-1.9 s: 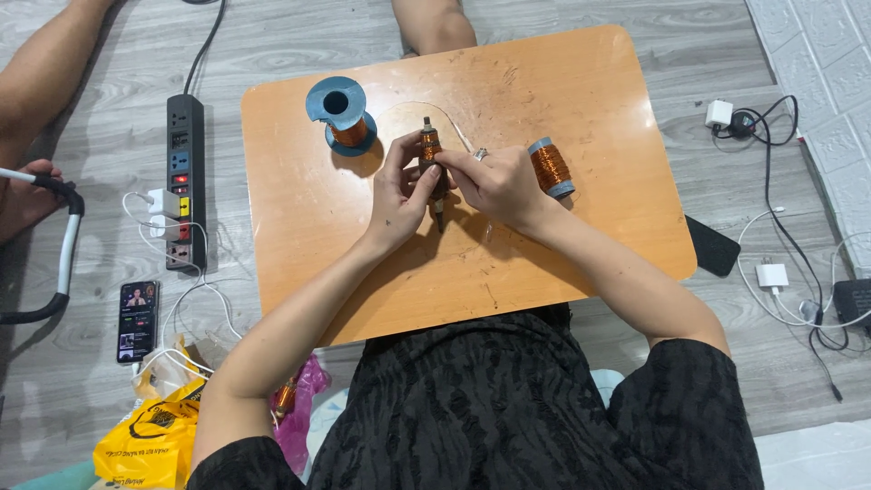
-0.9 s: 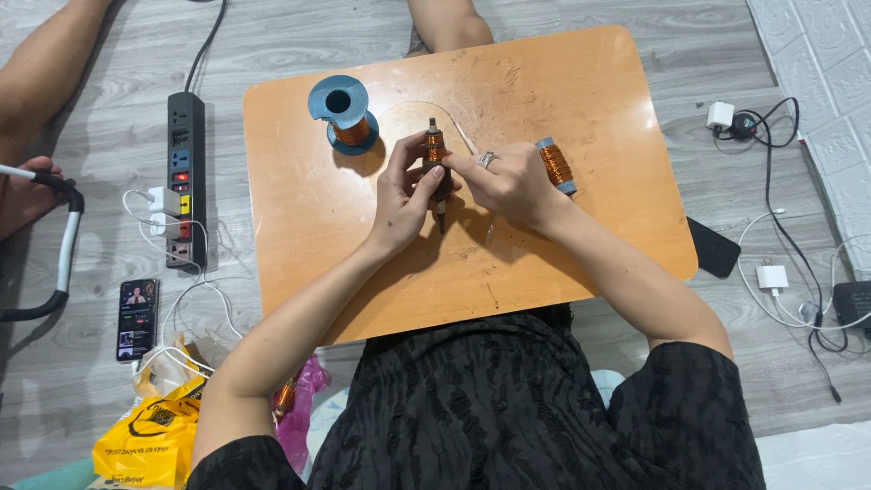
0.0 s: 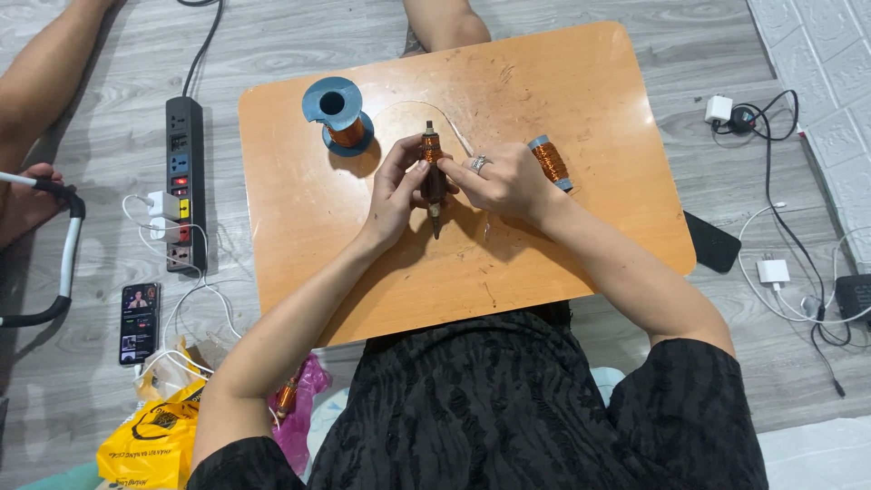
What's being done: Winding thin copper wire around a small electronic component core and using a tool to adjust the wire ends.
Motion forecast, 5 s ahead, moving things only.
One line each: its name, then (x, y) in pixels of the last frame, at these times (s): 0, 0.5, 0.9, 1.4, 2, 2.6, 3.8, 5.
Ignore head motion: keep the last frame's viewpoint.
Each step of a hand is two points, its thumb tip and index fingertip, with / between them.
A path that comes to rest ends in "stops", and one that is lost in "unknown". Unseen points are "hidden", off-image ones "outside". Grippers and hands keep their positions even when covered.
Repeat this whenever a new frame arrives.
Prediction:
copper-wound motor armature: (433, 177) (432, 179) (430, 179) (423, 171) (423, 171) (426, 170) (433, 175) (419, 159)
left hand: (424, 160)/(431, 134) (430, 163)/(433, 136) (426, 161)/(428, 137) (416, 155)/(414, 133) (412, 153)/(410, 133) (433, 172)/(416, 131) (442, 196)/(437, 137) (428, 167)/(398, 123)
right hand: (464, 166)/(440, 162) (458, 168)/(441, 163) (456, 172)/(440, 168) (447, 180)/(436, 183) (449, 193)/(438, 196) (453, 194)/(444, 196) (451, 203)/(446, 204) (455, 178)/(440, 177)

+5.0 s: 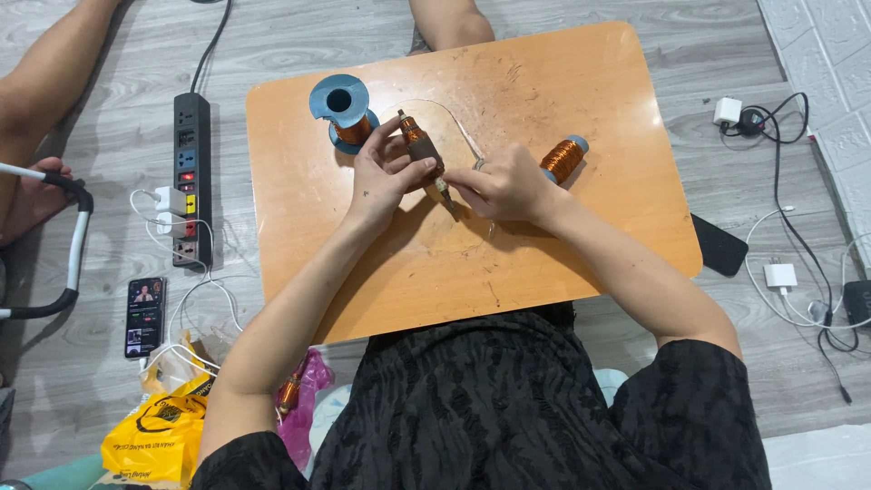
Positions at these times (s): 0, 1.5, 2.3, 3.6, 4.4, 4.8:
left hand: (433, 164)/(404, 120) (424, 161)/(405, 107) (426, 159)/(409, 109) (425, 156)/(409, 101) stops
right hand: (460, 175)/(445, 175) (457, 162)/(449, 161) (460, 154)/(452, 151) (464, 146)/(456, 147) (463, 150)/(459, 152) (461, 154)/(456, 157)

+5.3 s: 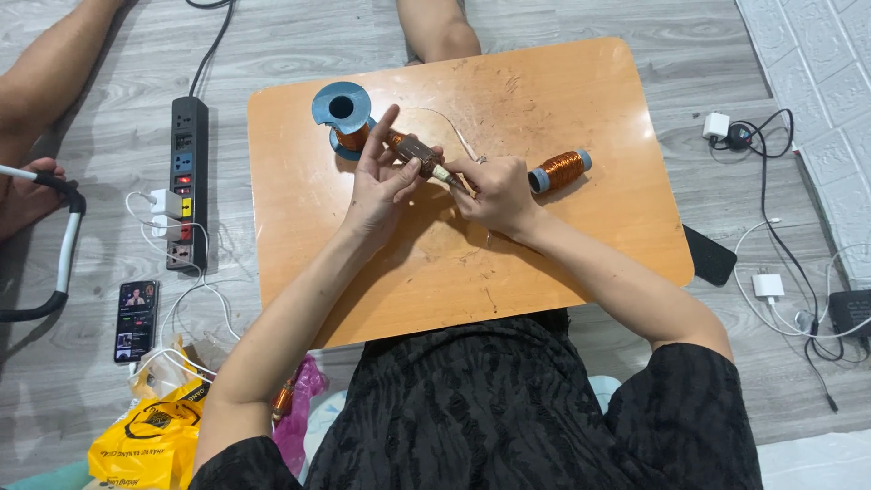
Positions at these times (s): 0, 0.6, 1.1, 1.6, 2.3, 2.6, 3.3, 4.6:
copper-wound motor armature: (418, 154) (417, 155) (424, 153) (424, 185) (429, 184) (430, 186) (429, 191) (439, 186)
small gray spool of copper wire: (561, 170) (561, 170) (561, 170) (561, 170) (561, 170) (561, 170) (568, 161) (594, 211)
left hand: (417, 160)/(391, 105) (421, 161)/(384, 108) (437, 169)/(388, 100) (433, 195)/(440, 167) (443, 194)/(440, 165) (442, 199)/(440, 171) (442, 205)/(439, 178) (450, 205)/(444, 176)
right hand: (452, 172)/(450, 172) (440, 181)/(444, 174) (451, 163)/(446, 165) (449, 188)/(452, 183) (469, 174)/(439, 135) (477, 167)/(438, 147) (450, 170)/(441, 151) (471, 180)/(444, 162)

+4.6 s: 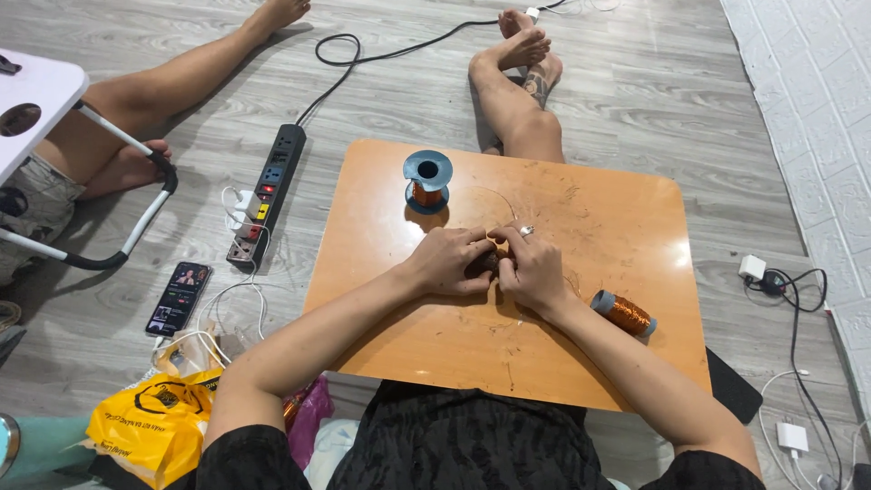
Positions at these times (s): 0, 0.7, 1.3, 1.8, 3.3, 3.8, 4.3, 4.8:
left hand: (489, 276)/(490, 249) (493, 277)/(489, 252) (489, 261)/(481, 240) (485, 255)/(477, 234) (484, 275)/(489, 250) (483, 273)/(490, 246) (487, 273)/(496, 251) (486, 270)/(497, 249)
right hand: (512, 259)/(492, 237) (508, 261)/(496, 244) (502, 254)/(499, 254) (496, 251)/(494, 250) (499, 241)/(498, 237) (496, 242)/(494, 240) (494, 245)/(491, 242) (496, 240)/(497, 237)

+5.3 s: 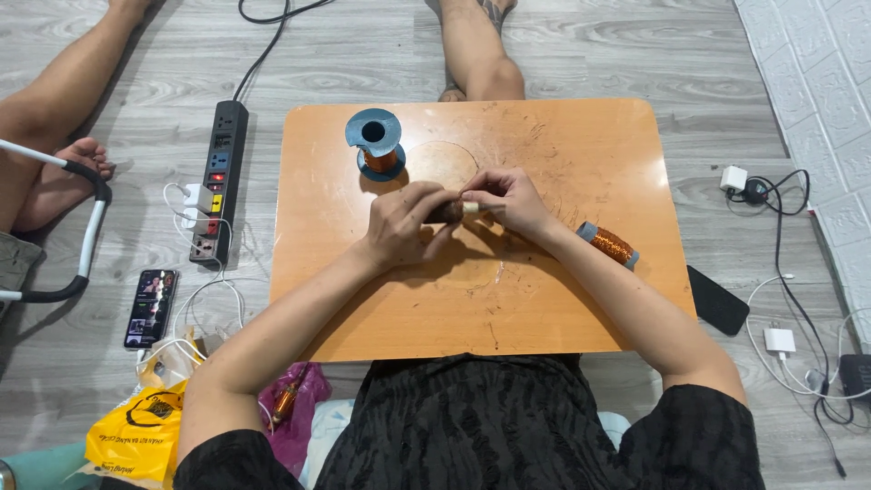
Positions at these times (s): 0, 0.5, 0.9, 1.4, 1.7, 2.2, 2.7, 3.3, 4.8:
copper-wound motor armature: (446, 211) (433, 179) (441, 189) (444, 195) (445, 196) (446, 199) (447, 206) stops
left hand: (453, 219)/(458, 191) (436, 180)/(444, 168) (445, 181)/(453, 180) (449, 183)/(453, 195) (451, 184)/(455, 197) (451, 187)/(455, 201) (456, 195)/(461, 206) (458, 208)/(463, 206) (459, 222)/(454, 194)

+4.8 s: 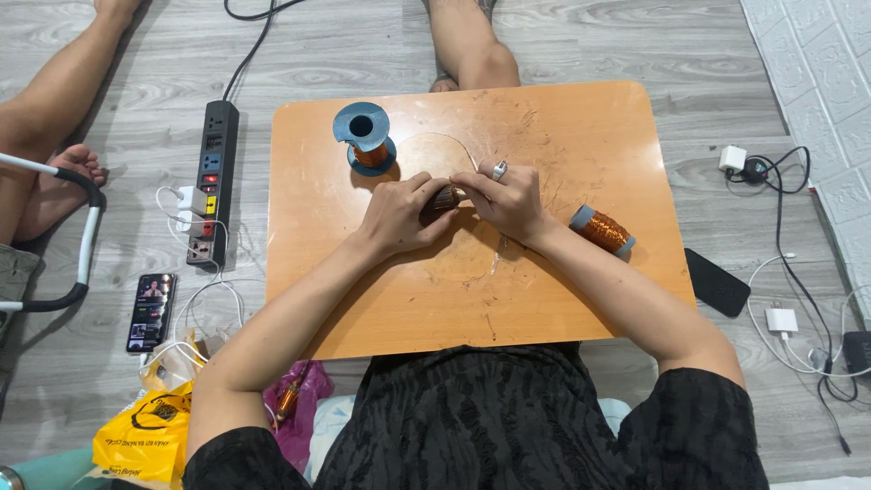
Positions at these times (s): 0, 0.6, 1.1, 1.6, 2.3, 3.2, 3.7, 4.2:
copper-wound motor armature: (441, 199) (441, 199) (445, 209) (447, 210) (447, 211) (441, 210) (429, 176) (437, 183)
left hand: (454, 214)/(448, 186) (453, 214)/(449, 183) (448, 220)/(443, 187) (452, 222)/(455, 194) (450, 217)/(456, 195) (449, 210)/(453, 192) (439, 181)/(437, 160) (439, 183)/(445, 173)

